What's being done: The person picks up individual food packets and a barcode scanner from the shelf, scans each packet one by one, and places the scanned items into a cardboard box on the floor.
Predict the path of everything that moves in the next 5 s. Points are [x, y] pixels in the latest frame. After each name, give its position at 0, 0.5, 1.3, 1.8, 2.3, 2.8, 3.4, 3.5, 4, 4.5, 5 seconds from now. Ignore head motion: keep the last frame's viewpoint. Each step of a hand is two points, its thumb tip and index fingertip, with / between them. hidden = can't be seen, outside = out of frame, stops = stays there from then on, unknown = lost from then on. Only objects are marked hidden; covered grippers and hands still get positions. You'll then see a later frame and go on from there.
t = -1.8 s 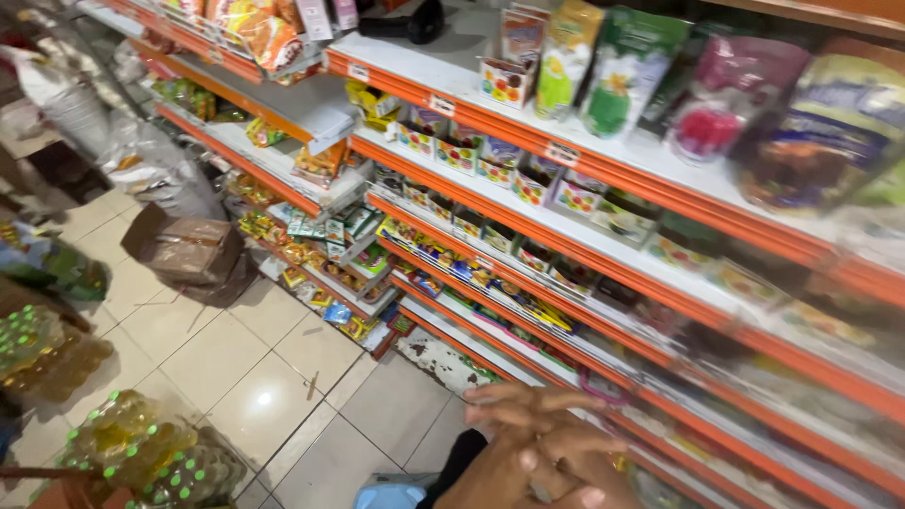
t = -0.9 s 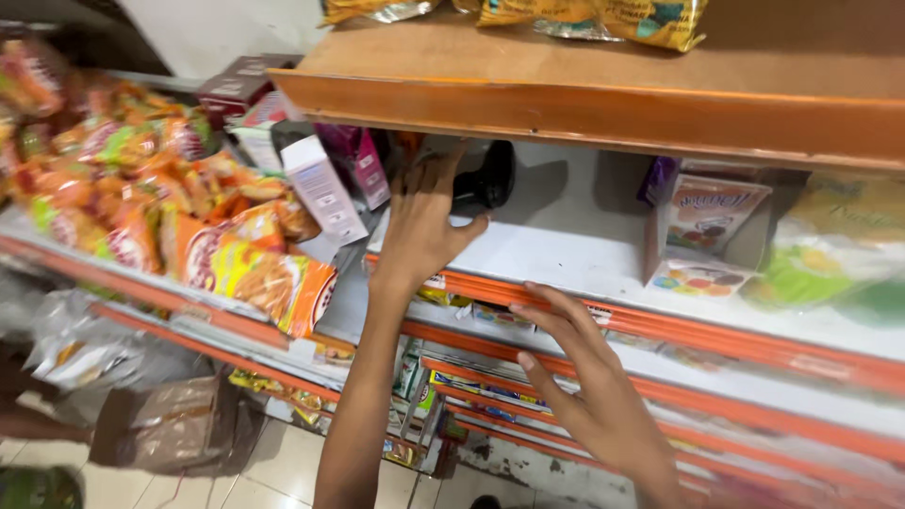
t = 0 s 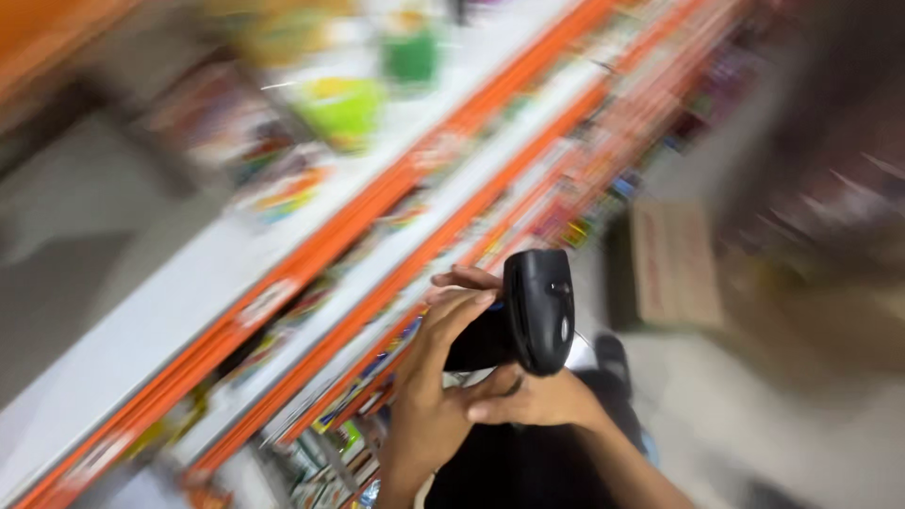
black handheld barcode scanner: [530, 314] [820, 344] outside outside outside outside outside outside outside outside outside
left hand: [520, 367]/[479, 300] [779, 385]/[788, 342] [865, 333]/[868, 311] [903, 313]/outside [874, 322]/[878, 303] [885, 312]/[894, 293] [901, 308]/outside outside outside outside outside
right hand: [467, 401]/[470, 284] [790, 343]/[773, 334] outside outside outside outside outside [903, 315]/[902, 340] [890, 313]/[888, 335] [893, 312]/[889, 331] [903, 312]/[891, 326]

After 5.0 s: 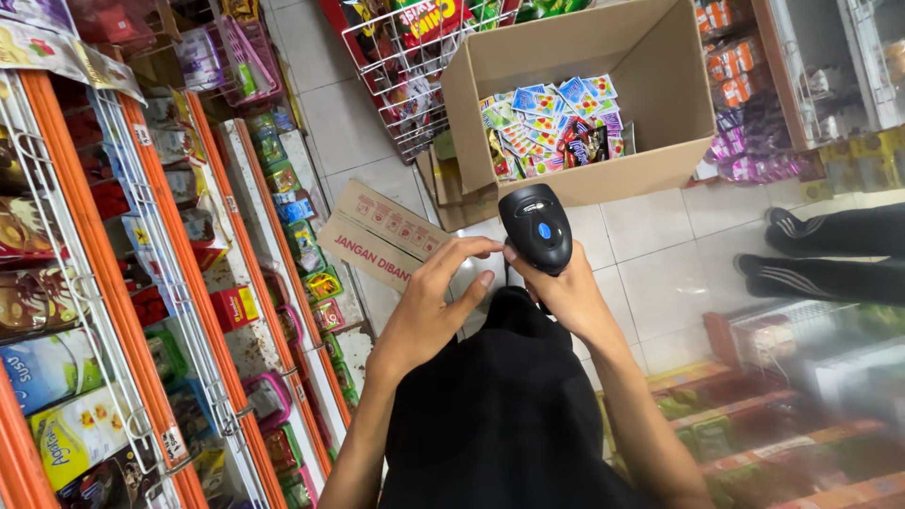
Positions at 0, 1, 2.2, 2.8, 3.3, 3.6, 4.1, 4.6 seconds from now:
black handheld barcode scanner: [536, 230] [545, 244] [631, 220] [611, 165] stops
left hand: [493, 277]/[495, 246] [516, 272]/[517, 244] [550, 257]/[559, 189] [557, 243]/[548, 214] [555, 245]/[547, 220] [558, 237]/[550, 210] [559, 233]/[551, 208] [565, 228]/[556, 202]
right hand: [507, 253]/[512, 266] [516, 266]/[520, 271] [603, 232]/[612, 253] [590, 179]/[596, 192] [592, 183]/[597, 195] [595, 180]/[599, 189] stops

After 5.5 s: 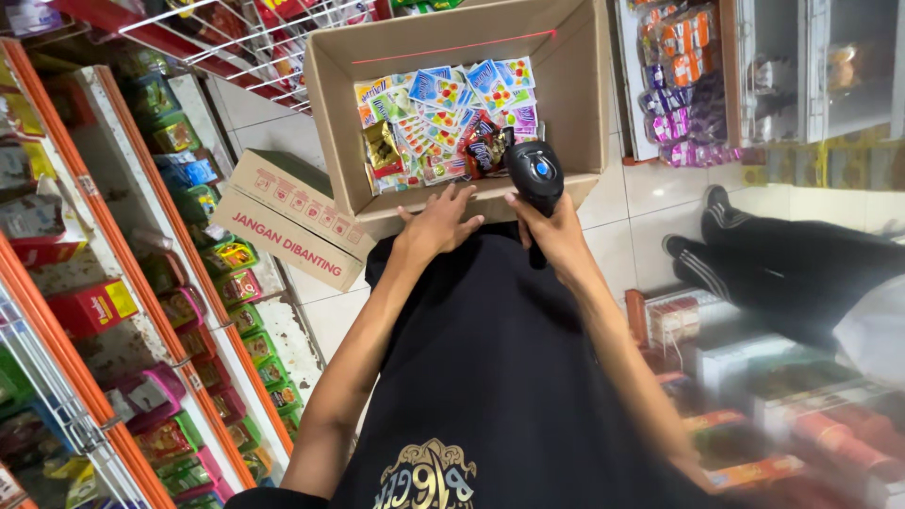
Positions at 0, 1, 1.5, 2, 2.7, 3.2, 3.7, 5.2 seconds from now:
black handheld barcode scanner: [534, 175] [558, 171] [551, 139] [531, 159] [504, 160] [384, 232] [307, 283] [310, 301]
stack of gold, red and black sachets: hidden hidden [454, 135] [419, 184] [443, 217] [311, 289] [282, 348] [266, 345]
left hand: [480, 220]/[470, 189] [496, 191]/[482, 183] [442, 141]/[432, 118] [412, 194]/[399, 169] [419, 235]/[407, 210] [339, 344]/[300, 320] [252, 368]/[239, 363] [287, 345]/[269, 351]
right hand: [508, 197]/[515, 206] [529, 193]/[539, 209] [527, 163]/[534, 174] [515, 187]/[523, 196] [480, 222]/[497, 197] [378, 305]/[386, 273] [327, 350]/[329, 318] [320, 358]/[313, 330]

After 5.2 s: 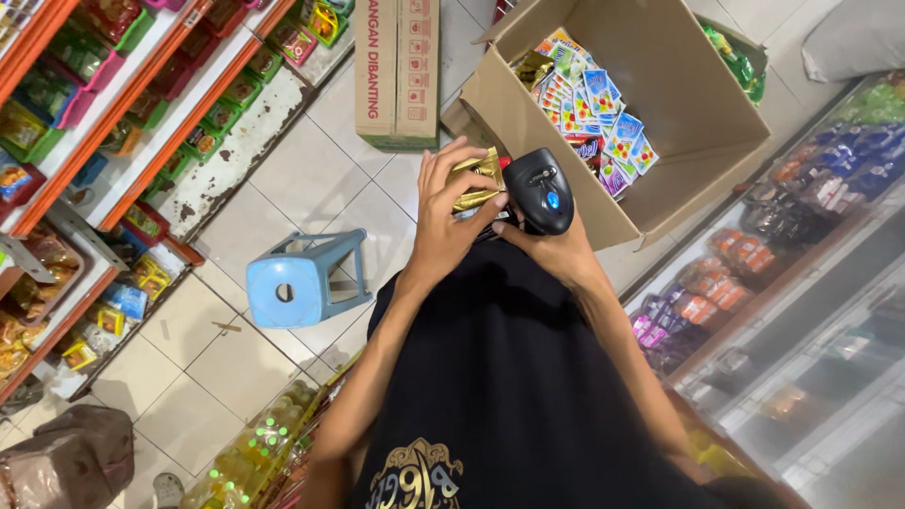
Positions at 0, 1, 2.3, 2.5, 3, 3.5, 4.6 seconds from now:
black handheld barcode scanner: [539, 192] [501, 249] [579, 147] [609, 103] outside [440, 1] outside
stack of gold, red and black sachets: [479, 184] [383, 196] [510, 224] [517, 188] [487, 137] [347, 123] outside
left hand: [502, 200]/[488, 191] [397, 189]/[379, 171] [541, 254]/[502, 186] [542, 239]/[500, 177] [495, 170]/[457, 111] [310, 104]/[244, 26] outside
right hand: [492, 228]/[513, 209] [486, 277]/[506, 275] [540, 209]/[561, 179] [550, 182]/[583, 149] [537, 98]/[565, 59] [404, 97]/[407, 39] outside

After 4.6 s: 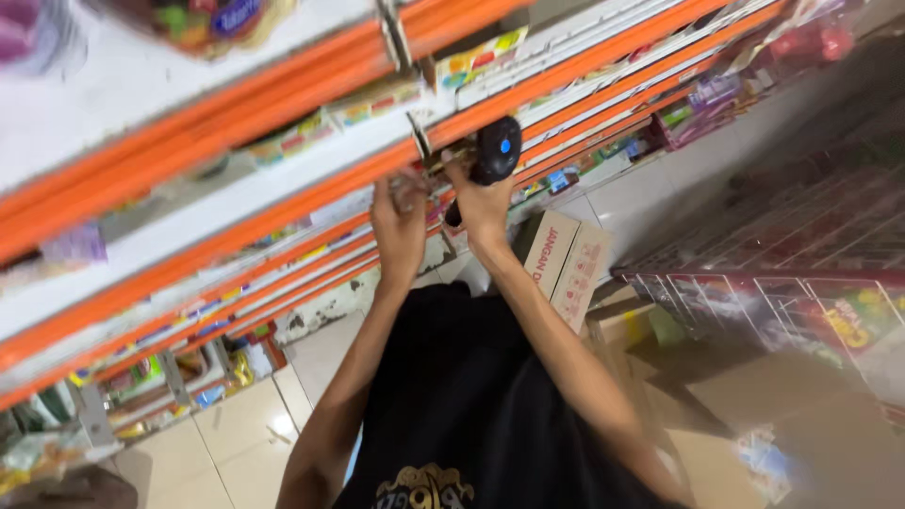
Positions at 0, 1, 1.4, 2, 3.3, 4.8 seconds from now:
black handheld barcode scanner: [495, 150] [556, 192] [680, 329] outside [832, 429] [783, 403]
stack of gold, red and black sachets: [720, 354] [720, 354] [720, 354] [720, 354] [738, 387] [664, 401]
left hand: [422, 188]/[415, 166] [473, 122]/[461, 115] [619, 309]/[637, 281] [719, 437]/[733, 427] [790, 449]/[790, 402] [717, 423]/[714, 390]
right hand: [447, 158]/[460, 147] [522, 197]/[516, 190] [645, 319]/[637, 313] outside [756, 424]/[789, 421] [711, 448]/[746, 428]

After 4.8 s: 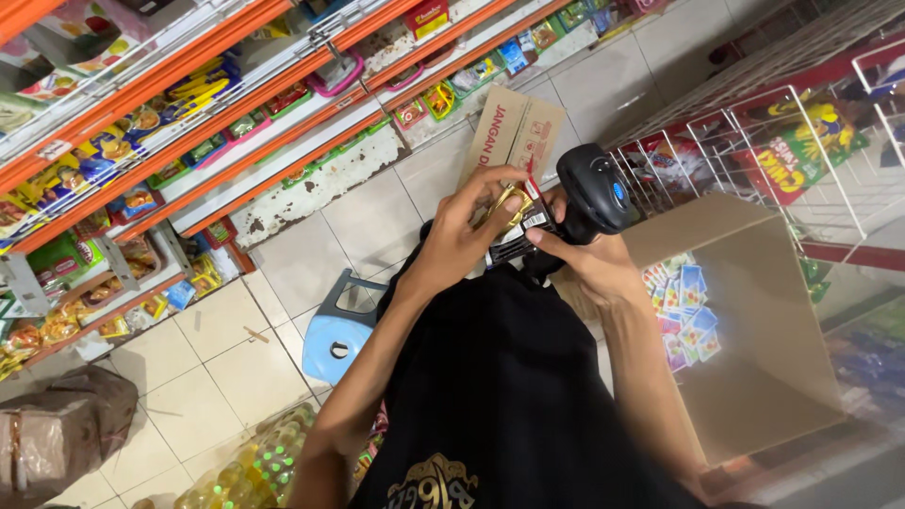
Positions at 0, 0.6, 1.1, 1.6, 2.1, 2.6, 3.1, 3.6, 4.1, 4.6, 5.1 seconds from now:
black handheld barcode scanner: [593, 191] [584, 200] [527, 246] [534, 238] [576, 166] [511, 156] [462, 194] [391, 209] [347, 210] [465, 194] [584, 160]
stack of gold, red and black sachets: [515, 218] [497, 192] [427, 148] [437, 157] [492, 208] [435, 195] [369, 176] [361, 181] [339, 174] [376, 172] [490, 210]
left hand: [522, 207]/[524, 177] [504, 199]/[471, 149] [436, 152]/[386, 109] [450, 165]/[397, 110] [502, 259]/[468, 133] [422, 237]/[392, 169] [342, 216]/[326, 183] [311, 217]/[323, 194] [291, 208]/[302, 190] [350, 230]/[343, 205] [487, 258]/[472, 196]
right hand: [527, 239]/[559, 219] [527, 228]/[552, 218] [503, 276]/[515, 264] [499, 260]/[514, 257] [501, 215]/[534, 188] [443, 203]/[477, 186] [380, 214]/[412, 198] [337, 223]/[354, 203] [305, 222]/[325, 207] [401, 218]/[409, 200] [510, 212]/[544, 186]

